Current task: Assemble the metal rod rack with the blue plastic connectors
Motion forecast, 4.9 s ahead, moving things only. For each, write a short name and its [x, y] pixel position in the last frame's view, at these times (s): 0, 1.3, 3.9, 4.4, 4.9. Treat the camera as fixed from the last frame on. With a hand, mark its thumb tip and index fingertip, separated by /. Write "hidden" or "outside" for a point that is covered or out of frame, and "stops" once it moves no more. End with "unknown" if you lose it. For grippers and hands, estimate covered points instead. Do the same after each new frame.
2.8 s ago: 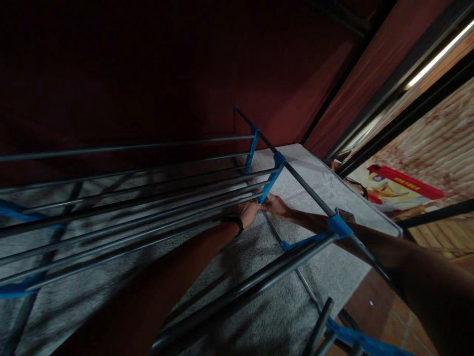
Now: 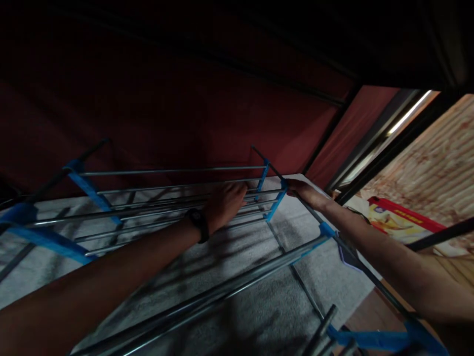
metal rod rack with blue connectors: [200, 227] [201, 238] [207, 232] [211, 228] [211, 228]
left hand: [243, 201]/[248, 194] [195, 198]/[202, 176] unknown
right hand: [286, 187]/[281, 185] [286, 192]/[282, 189] [184, 227]/[171, 225] [104, 234]/[110, 226] [88, 242]/[97, 234]

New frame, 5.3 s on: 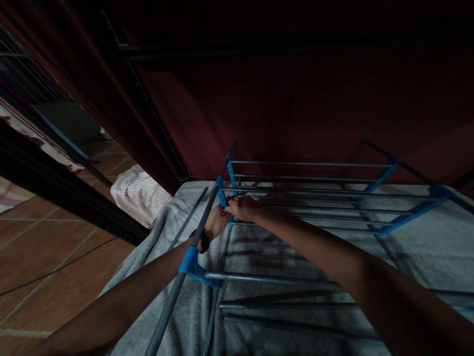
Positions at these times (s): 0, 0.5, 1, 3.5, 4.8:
metal rod rack with blue connectors: [307, 225] [309, 225] [308, 225] [348, 236] [317, 217]
right hand: [225, 211]/[228, 206] [225, 210]/[229, 205] [233, 208]/[230, 207] outside [428, 190]/[426, 189]

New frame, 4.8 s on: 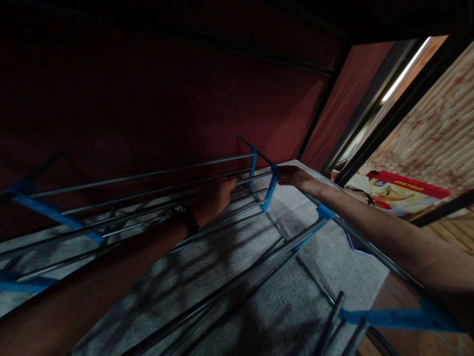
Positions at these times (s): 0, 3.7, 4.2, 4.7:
metal rod rack with blue connectors: [196, 232] [208, 237] [191, 249] [212, 243]
left hand: [232, 188]/[236, 189] [39, 281]/[36, 282] [33, 312]/[52, 288] [87, 310]/[89, 288]

